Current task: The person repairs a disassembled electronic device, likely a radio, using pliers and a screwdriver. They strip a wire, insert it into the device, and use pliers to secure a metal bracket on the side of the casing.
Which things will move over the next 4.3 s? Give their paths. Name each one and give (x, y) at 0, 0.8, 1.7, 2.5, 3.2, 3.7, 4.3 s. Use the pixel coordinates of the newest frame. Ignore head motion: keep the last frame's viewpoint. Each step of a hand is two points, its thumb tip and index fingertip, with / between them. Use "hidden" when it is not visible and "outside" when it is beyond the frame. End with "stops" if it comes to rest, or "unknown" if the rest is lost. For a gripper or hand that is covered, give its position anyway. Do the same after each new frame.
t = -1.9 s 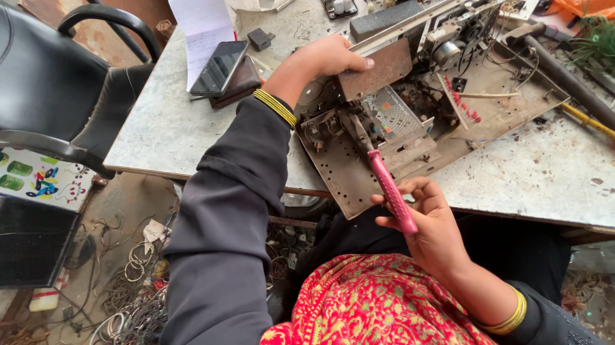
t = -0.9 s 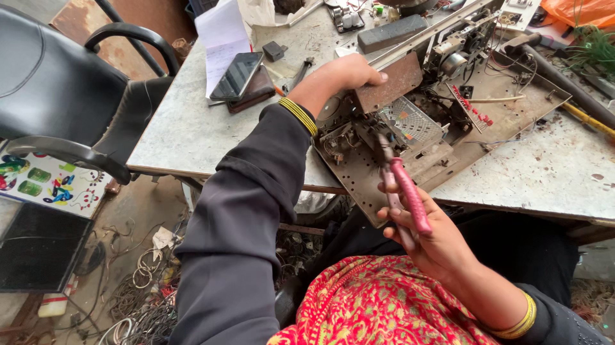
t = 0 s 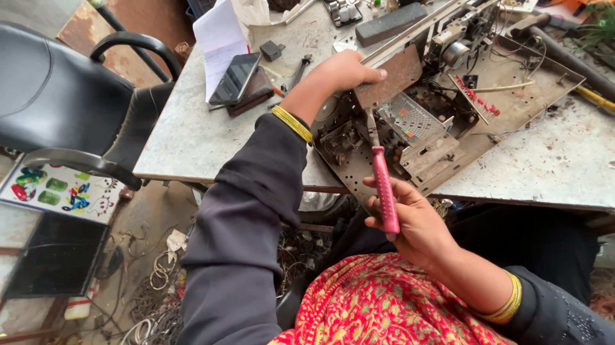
pink-handled pliers: (381, 168) (382, 181) (369, 172) (391, 159) (385, 171) (385, 167) (385, 164)
left hand: (385, 77)/(362, 69) (413, 325)/(379, 268) (399, 282)/(379, 237) (424, 286)/(454, 217) (384, 93)/(358, 81) (380, 84)/(359, 80) (381, 82)/(361, 73)
right hand: (379, 198)/(370, 181) (377, 215)/(373, 208) (375, 200)/(368, 189) (374, 221)/(386, 177) (389, 179)/(372, 164) (384, 187)/(363, 168) (383, 172)/(372, 176)

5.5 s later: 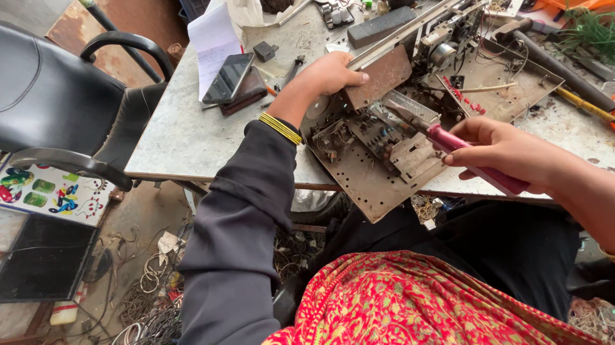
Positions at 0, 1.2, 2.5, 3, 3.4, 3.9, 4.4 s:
pink-handled pliers: (445, 140) (436, 123) (428, 141) (435, 160) (439, 149) (392, 71) (396, 66)
open metal radio chassis: (423, 105) (422, 108) (424, 112) (418, 118) stops
left hand: (366, 81)/(357, 75) (368, 82)/(350, 83) (371, 77)/(346, 85) (370, 73)/(366, 50) (435, 158)/(461, 116) (393, 87)/(390, 65) (409, 4)/(405, 35)
right hand: (447, 158)/(443, 143) (436, 132)/(465, 131) (422, 172)/(423, 146) (446, 184)/(435, 159) (476, 149)/(454, 134) outside outside/(437, 2)

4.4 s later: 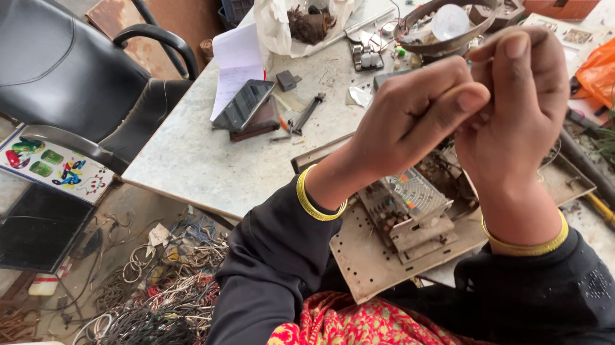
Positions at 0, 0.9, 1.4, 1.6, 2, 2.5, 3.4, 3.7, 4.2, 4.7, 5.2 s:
pink-handled pliers: (439, 134) (451, 129) (447, 130) (445, 121) (441, 108) (434, 136) (438, 132) (442, 130) (438, 134) (443, 130) (434, 128)
left hand: (478, 95)/(460, 113) (506, 85)/(475, 115) (494, 86)/(485, 115) (498, 88)/(484, 116) (485, 101)/(475, 75) (466, 113)/(469, 46) (452, 105)/(472, 64) (422, 107)/(470, 50) (389, 113)/(466, 51) (430, 148)/(466, 68) (413, 131)/(446, 99)
right hand: (525, 48)/(494, 83) (533, 50)/(505, 88) (526, 51)/(498, 88) (525, 53)/(494, 86) (520, 55)/(487, 77) (509, 67)/(478, 52) (490, 74)/(465, 50) (535, 55)/(462, 67) (514, 84)/(438, 103) (473, 84)/(444, 106) (461, 74)/(431, 100)

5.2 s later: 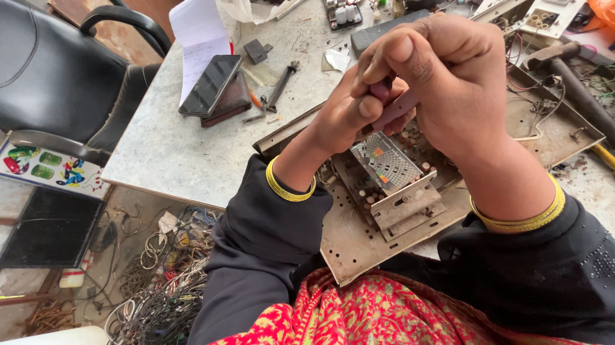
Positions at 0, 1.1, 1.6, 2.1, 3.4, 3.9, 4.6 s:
pink-handled pliers: (388, 107) (399, 105) (402, 103) (393, 110) (391, 122) (416, 116) (397, 104)
left hand: (362, 114)/(413, 66) (374, 122)/(418, 66) (400, 129)/(414, 48) (421, 112)/(403, 35) (405, 91)/(406, 93) (414, 118)/(402, 112) (395, 118)/(397, 117)
right hand: (396, 42)/(378, 75) (429, 49)/(394, 90) (451, 40)/(414, 91) (399, 65)/(414, 30) (416, 48)/(405, 60) (433, 75)/(416, 86) (459, 17)/(423, 78)

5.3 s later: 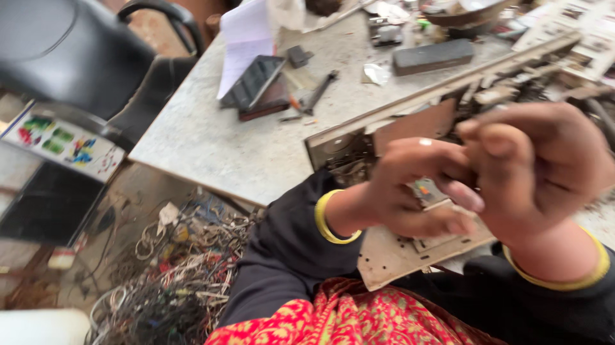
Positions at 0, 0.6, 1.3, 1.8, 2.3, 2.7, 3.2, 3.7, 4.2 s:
pink-handled pliers: (461, 192) (449, 179) (459, 138) (460, 134) (463, 131) (466, 130) (480, 111) (469, 120) (470, 123)
left hand: (465, 228)/(475, 175) (441, 231)/(442, 202) (447, 163)/(438, 164) (445, 137)/(438, 158) (440, 123)/(450, 128) (441, 104)/(493, 37) (486, 125)/(522, 57) (446, 113)/(478, 59) (439, 109)/(493, 82)
right hand: (510, 131)/(490, 133) (515, 174)/(501, 164) (572, 85)/(530, 98) (557, 68)/(518, 92) (572, 55)/(523, 91) (574, 63)/(520, 92) (568, 70)/(515, 92) (528, 63)/(479, 62) (541, 61)/(475, 74)

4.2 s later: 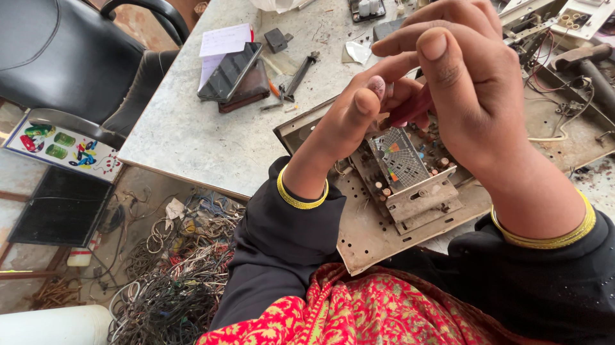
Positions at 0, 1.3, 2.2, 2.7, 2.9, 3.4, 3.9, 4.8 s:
pink-handled pliers: (399, 107) (408, 103) (421, 79) (416, 76) (429, 72) (417, 84) (402, 111) (393, 114)
left hand: (359, 96)/(437, 61) (414, 119)/(399, 75) (417, 89)/(418, 18) (406, 98)/(435, 19) (406, 107)/(430, 86) (387, 102)/(416, 103) (380, 100)/(418, 101) (373, 105)/(415, 102)
right hand: (439, 40)/(395, 57) (517, 4)/(445, 54) (492, 2)/(429, 28) (435, 45)/(432, 11) (371, 82)/(400, 36) (382, 63)/(391, 45) (385, 62)/(392, 43) (386, 75)/(384, 57)

